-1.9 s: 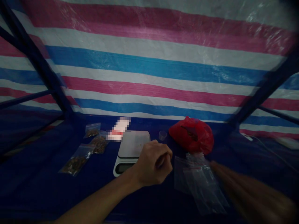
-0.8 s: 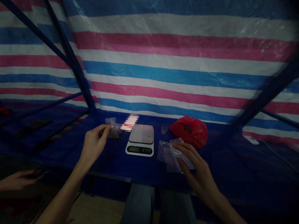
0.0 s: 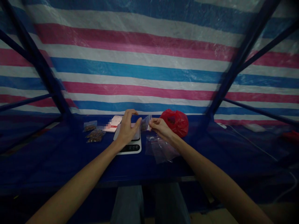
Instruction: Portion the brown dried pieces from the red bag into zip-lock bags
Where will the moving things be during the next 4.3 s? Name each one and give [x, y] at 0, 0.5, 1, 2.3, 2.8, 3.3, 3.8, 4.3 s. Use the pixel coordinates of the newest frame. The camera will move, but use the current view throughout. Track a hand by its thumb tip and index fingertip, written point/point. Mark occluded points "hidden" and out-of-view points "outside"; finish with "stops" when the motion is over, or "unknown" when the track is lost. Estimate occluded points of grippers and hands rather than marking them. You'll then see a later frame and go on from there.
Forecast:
zip-lock bag of brown pieces: [145, 124] [145, 132] [146, 131] [161, 110] [176, 109] [177, 112] [173, 117] [173, 113]
left hand: [142, 118]/[139, 116] [149, 126]/[145, 131] [146, 127]/[143, 130] [135, 114]/[133, 123] [133, 113]/[137, 120] [134, 115]/[139, 119] stops
right hand: [148, 123]/[150, 126] [142, 135]/[145, 133] [146, 127]/[149, 132] [166, 109]/[165, 108] [178, 109]/[177, 106] [178, 113]/[173, 111] [175, 116]/[169, 114] [180, 105]/[175, 107]

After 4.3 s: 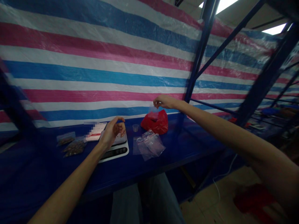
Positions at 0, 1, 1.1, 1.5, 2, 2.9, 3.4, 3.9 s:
zip-lock bag of brown pieces: [154, 113] [146, 135] [145, 134] [138, 132] hidden hidden hidden hidden
zip-lock bag of brown pieces: [75, 147] [78, 142] [78, 146] [74, 147] [128, 120] [133, 129] [135, 124] [134, 122]
left hand: [119, 117]/[125, 121] [85, 138]/[84, 136] [83, 148]/[81, 143] [70, 144]/[72, 145] [122, 112]/[123, 117] [137, 122]/[136, 129] [129, 126]/[129, 128] [129, 118]/[127, 124]
right hand: [158, 105]/[155, 108] [154, 143]/[147, 136] [155, 135]/[148, 131] [146, 127]/[138, 127] [132, 118]/[132, 124] [131, 126]/[135, 129] [137, 124]/[141, 125] [136, 119]/[134, 122]

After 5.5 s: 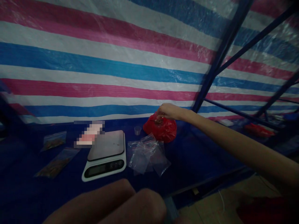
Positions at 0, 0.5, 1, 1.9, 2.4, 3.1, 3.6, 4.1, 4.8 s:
zip-lock bag of brown pieces: [159, 119] [160, 121] [161, 119] [145, 147] hidden hidden hidden hidden hidden
zip-lock bag of brown pieces: [57, 164] [57, 164] [57, 164] [62, 164] [117, 126] [129, 133] [127, 143] [127, 146] [125, 143]
right hand: [159, 118]/[158, 120] [160, 117]/[159, 119] [161, 115]/[158, 116] [152, 156]/[144, 149] [127, 122]/[125, 123] [128, 132]/[134, 136] [124, 141]/[128, 145] stops

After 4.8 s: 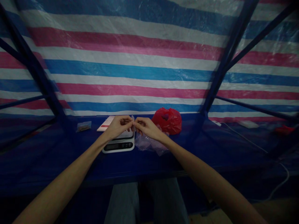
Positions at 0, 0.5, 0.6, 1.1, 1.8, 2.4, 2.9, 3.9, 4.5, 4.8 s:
zip-lock bag of brown pieces: [134, 126] [136, 130] [136, 130] [135, 121] [135, 118] [134, 117] [165, 97] [167, 110] stops
left hand: [136, 124]/[134, 126] [137, 127]/[135, 131] [136, 127]/[134, 131] [131, 123]/[131, 124] [128, 116]/[127, 121] [129, 116]/[129, 120] [132, 129]/[138, 125] [121, 124]/[127, 122] stops
right hand: [133, 123]/[136, 129] [135, 124]/[140, 131] [137, 124]/[142, 130] [140, 119]/[138, 115] [141, 116]/[138, 118] [140, 117]/[136, 121] [169, 95]/[168, 97] [168, 107]/[165, 111] [169, 107]/[166, 110] [166, 109]/[165, 111]

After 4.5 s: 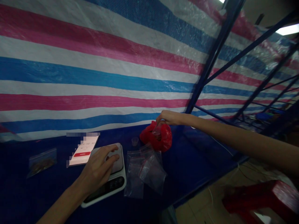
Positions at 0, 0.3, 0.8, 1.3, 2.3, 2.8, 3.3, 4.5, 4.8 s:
small clear plastic cup: [135, 141] [135, 141] [135, 141] [135, 141] [162, 118] [144, 130] [126, 141] hidden hidden
zip-lock bag of brown pieces: [158, 128] [158, 129] [151, 136] [145, 158] hidden hidden hidden hidden hidden
zip-lock bag of brown pieces: [42, 163] [42, 163] [42, 163] [46, 170] hidden hidden [44, 165] [141, 153] [137, 159]
left hand: [110, 159]/[118, 157] [109, 159]/[117, 157] [70, 157]/[72, 151] [48, 176]/[51, 162] unknown
right hand: [160, 124]/[158, 128] [158, 127]/[157, 129] [156, 143]/[151, 143] [150, 185]/[147, 177] [159, 122]/[158, 117] [156, 129]/[151, 129] [125, 149]/[123, 140] [136, 148]/[139, 149] [137, 157]/[139, 157]

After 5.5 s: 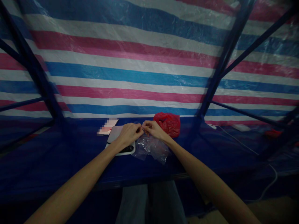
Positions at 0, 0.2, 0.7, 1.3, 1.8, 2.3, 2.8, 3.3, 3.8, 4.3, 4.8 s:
zip-lock bag of brown pieces: [143, 129] [141, 129] [144, 122] [168, 103] [174, 109] [177, 111] [176, 118] [174, 120] [171, 122] [170, 118] [170, 119]
left hand: [141, 129]/[140, 133] [139, 128]/[137, 131] [138, 117]/[135, 123] [156, 123]/[156, 127] [167, 122]/[170, 122] [174, 134]/[174, 138] [175, 138]/[176, 139] [176, 137]/[175, 139] [175, 138]/[173, 141] [167, 136]/[166, 138] [123, 124]/[125, 128]
right hand: [141, 126]/[143, 130] [144, 128]/[147, 131] [150, 116]/[143, 121] [172, 103]/[169, 104] [178, 106]/[177, 109] [182, 107]/[179, 107] [175, 118]/[173, 115] [171, 119]/[172, 118] [171, 118]/[170, 120] [169, 115]/[169, 119] [170, 116]/[169, 119]

